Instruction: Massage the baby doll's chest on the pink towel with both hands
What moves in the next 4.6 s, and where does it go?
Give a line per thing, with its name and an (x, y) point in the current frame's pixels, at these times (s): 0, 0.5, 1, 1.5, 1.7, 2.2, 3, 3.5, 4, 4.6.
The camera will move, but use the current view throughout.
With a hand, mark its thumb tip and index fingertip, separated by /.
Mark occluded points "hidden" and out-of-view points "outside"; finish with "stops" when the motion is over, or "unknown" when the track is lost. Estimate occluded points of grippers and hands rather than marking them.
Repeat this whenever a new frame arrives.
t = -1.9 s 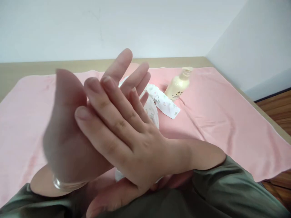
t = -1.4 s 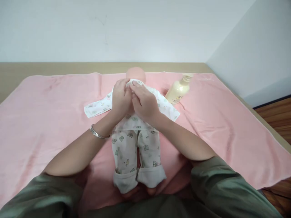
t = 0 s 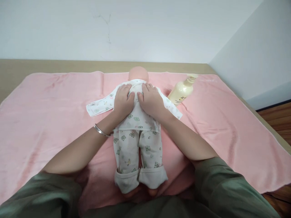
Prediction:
left hand: (132, 93)/(132, 85) (132, 93)/(132, 84) (132, 92)/(134, 85) (132, 93)/(133, 85) (132, 93)/(133, 85) (133, 93)/(133, 85) (135, 95)/(138, 91) (136, 92)/(136, 94) (133, 91)/(135, 88) (134, 92)/(134, 85)
right hand: (139, 93)/(142, 84) (138, 91)/(142, 81) (137, 94)/(134, 87) (137, 96)/(144, 87) (138, 96)/(141, 88) (139, 93)/(142, 94) (142, 89)/(142, 89) (142, 91)/(141, 95) (139, 94)/(139, 97) (139, 95)/(140, 95)

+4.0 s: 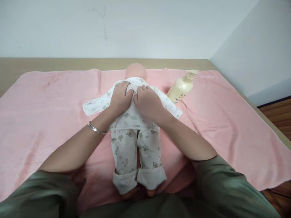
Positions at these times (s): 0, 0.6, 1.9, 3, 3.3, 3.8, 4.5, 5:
left hand: (131, 89)/(133, 85) (132, 90)/(132, 83) (135, 93)/(135, 87) (137, 95)/(136, 86) (134, 93)/(134, 85) (133, 89)/(134, 84) (134, 93)/(134, 85) (130, 89)/(132, 82)
right hand: (137, 92)/(137, 95) (137, 92)/(138, 93) (139, 89)/(138, 83) (139, 88)/(140, 85) (139, 89)/(141, 84) (138, 93)/(137, 95) (139, 87)/(140, 89) (138, 91)/(139, 90)

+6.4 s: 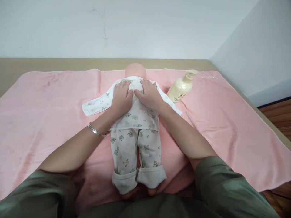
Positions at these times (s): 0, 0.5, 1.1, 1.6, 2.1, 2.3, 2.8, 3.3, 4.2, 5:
right hand: (135, 89)/(137, 84) (135, 89)/(138, 85) (136, 91)/(140, 82) (135, 94)/(138, 83) (138, 93)/(143, 85) (139, 90)/(141, 89) (137, 94)/(141, 87) (134, 99)/(138, 85) (137, 88)/(141, 79) (135, 91)/(138, 80)

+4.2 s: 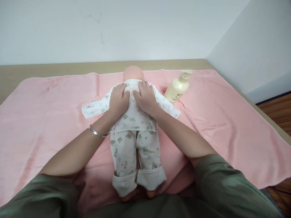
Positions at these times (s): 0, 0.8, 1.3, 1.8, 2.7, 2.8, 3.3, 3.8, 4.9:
left hand: (127, 91)/(129, 84) (127, 92)/(130, 85) (130, 93)/(130, 86) (131, 93)/(121, 78) (129, 92)/(127, 81) (129, 92)/(128, 82) (128, 94)/(124, 81) (129, 94)/(124, 86) (135, 87)/(130, 78)
right hand: (135, 90)/(138, 81) (133, 92)/(135, 82) (134, 92)/(138, 82) (134, 92)/(137, 83) (134, 96)/(135, 86) (134, 95)/(135, 85) (135, 92)/(130, 84) (136, 91)/(130, 82) (158, 69)/(154, 55)

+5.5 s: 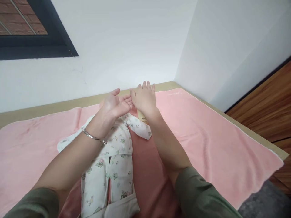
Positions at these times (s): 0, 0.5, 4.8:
left hand: (121, 89)/(134, 92) (118, 99)/(129, 103) unknown
right hand: (131, 87)/(138, 87) (137, 94)/(138, 99) unknown

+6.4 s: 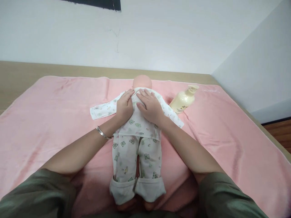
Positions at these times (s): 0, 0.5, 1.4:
right hand: (138, 101)/(136, 92) (138, 103)/(135, 93) (133, 110)/(131, 97)

